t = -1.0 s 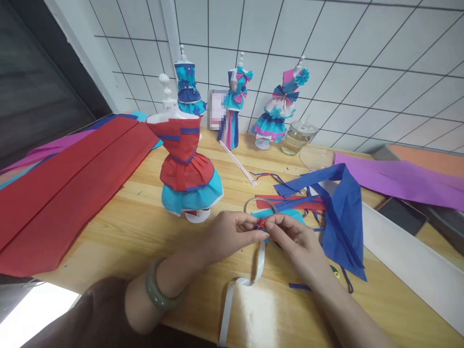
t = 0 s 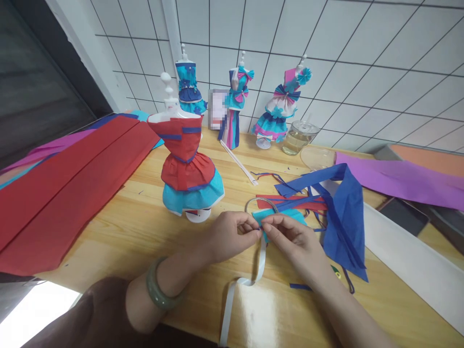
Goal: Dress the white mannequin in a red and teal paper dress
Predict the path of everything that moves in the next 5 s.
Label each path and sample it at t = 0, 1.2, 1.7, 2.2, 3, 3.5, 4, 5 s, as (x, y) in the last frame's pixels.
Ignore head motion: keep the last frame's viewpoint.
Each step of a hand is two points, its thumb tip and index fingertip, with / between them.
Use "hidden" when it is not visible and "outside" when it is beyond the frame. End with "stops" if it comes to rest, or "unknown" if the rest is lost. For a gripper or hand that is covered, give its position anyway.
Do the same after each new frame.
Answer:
left hand: (262, 233)/(262, 236) (264, 227)/(260, 206) (252, 227)/(262, 202) (252, 227)/(261, 200) (256, 229)/(261, 203) (263, 233)/(261, 210) (261, 230)/(262, 211) (263, 222)/(258, 209)
right hand: (264, 225)/(261, 226) (267, 221)/(266, 220) (264, 230)/(257, 224) (265, 229)/(260, 223) (267, 223)/(264, 229) (266, 225)/(263, 231) (263, 226)/(260, 233) (269, 221)/(268, 214)

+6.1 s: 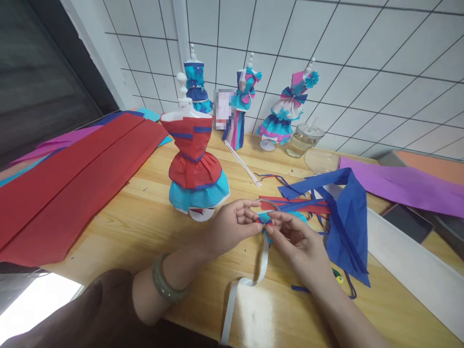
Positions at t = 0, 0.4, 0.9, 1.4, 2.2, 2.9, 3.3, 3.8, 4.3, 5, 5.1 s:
left hand: (265, 227)/(262, 206) (262, 225)/(262, 207) (262, 227)/(260, 205) (261, 224)/(260, 203) (258, 225)/(270, 204) (266, 230)/(263, 201) (267, 229)/(262, 202) (266, 234)/(264, 202) (267, 233)/(261, 199) (261, 225)/(259, 197) (262, 225)/(258, 197)

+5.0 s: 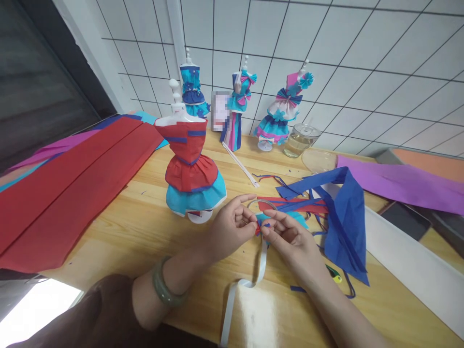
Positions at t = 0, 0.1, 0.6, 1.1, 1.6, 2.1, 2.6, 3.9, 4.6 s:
left hand: (259, 226)/(256, 198) (259, 226)/(255, 198) (265, 232)/(259, 200) (263, 233)/(261, 201) (263, 218)/(259, 202) (263, 228)/(257, 200) (264, 228)/(257, 195) (262, 225)/(255, 198) (265, 230)/(258, 201)
right hand: (263, 226)/(265, 213) (264, 227)/(265, 213) (267, 222)/(269, 209) (267, 224)/(269, 210) (268, 234)/(268, 216) (267, 236)/(268, 209) (272, 226)/(273, 206) (269, 227)/(273, 205) (268, 224)/(271, 207)

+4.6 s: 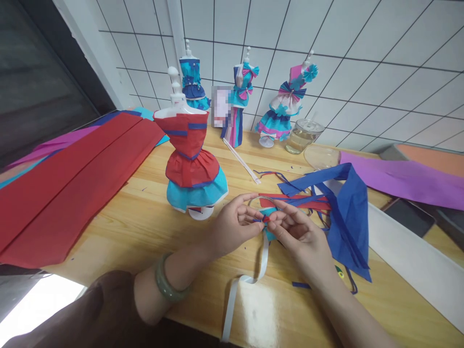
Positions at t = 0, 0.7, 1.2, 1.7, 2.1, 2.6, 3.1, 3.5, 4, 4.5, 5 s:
small red and blue paper bow: (265, 219) (263, 218) (264, 223) (267, 221) (268, 225) (264, 220) (264, 220) (267, 219) (264, 221) (264, 217) (281, 211)
left hand: (266, 227)/(259, 197) (264, 219)/(255, 195) (268, 229)/(263, 197) (270, 228)/(256, 192) (265, 223)/(256, 195) (268, 230)/(259, 196) (267, 229)/(261, 199) (265, 221)/(257, 196) (265, 213)/(253, 190) (267, 231)/(261, 196) (243, 258)/(262, 251)
right hand: (270, 221)/(273, 203) (265, 224)/(268, 205) (268, 221)/(270, 203) (274, 217)/(276, 202) (278, 214)/(277, 201) (270, 218)/(273, 203) (269, 218)/(271, 203) (271, 217)/(273, 203) (269, 219)/(271, 204) (272, 217)/(274, 203) (280, 215)/(285, 197)

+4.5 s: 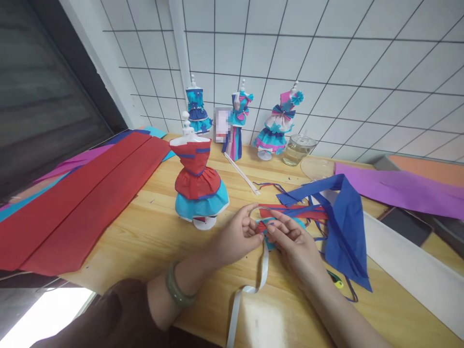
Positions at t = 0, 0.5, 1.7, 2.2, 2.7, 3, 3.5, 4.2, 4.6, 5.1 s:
small red and blue paper bow: (264, 227) (279, 221) (204, 160) (207, 159) (207, 156) (204, 157) (203, 158) (204, 160) (203, 158) (204, 155)
white mannequin in red and teal paper dress: (196, 176) (196, 176) (203, 186) (202, 185) (201, 186) (200, 188) (201, 187) (201, 189) (198, 188) (196, 185)
left hand: (267, 240)/(261, 207) (243, 261)/(259, 253) (212, 171)/(209, 150) (213, 170)/(210, 150) (212, 171)/(208, 152) (212, 172)/(208, 153) (212, 174)/(208, 155) (211, 174)/(207, 157) (206, 166)/(204, 154) (200, 160)/(201, 150)
right hand: (271, 226)/(272, 213) (278, 224)/(283, 208) (204, 163)/(218, 142) (209, 160)/(224, 138) (211, 158)/(228, 131) (209, 159)/(227, 131) (210, 160)/(228, 135) (211, 159)/(229, 138) (211, 160)/(233, 140) (212, 159)/(223, 142)

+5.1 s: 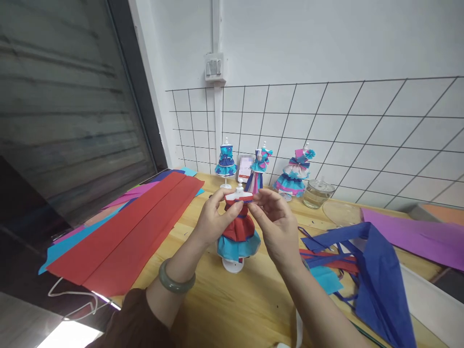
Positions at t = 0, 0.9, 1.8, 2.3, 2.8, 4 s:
right hand: (253, 204)/(259, 193) (256, 203)/(253, 204) (253, 204)/(255, 196) stops

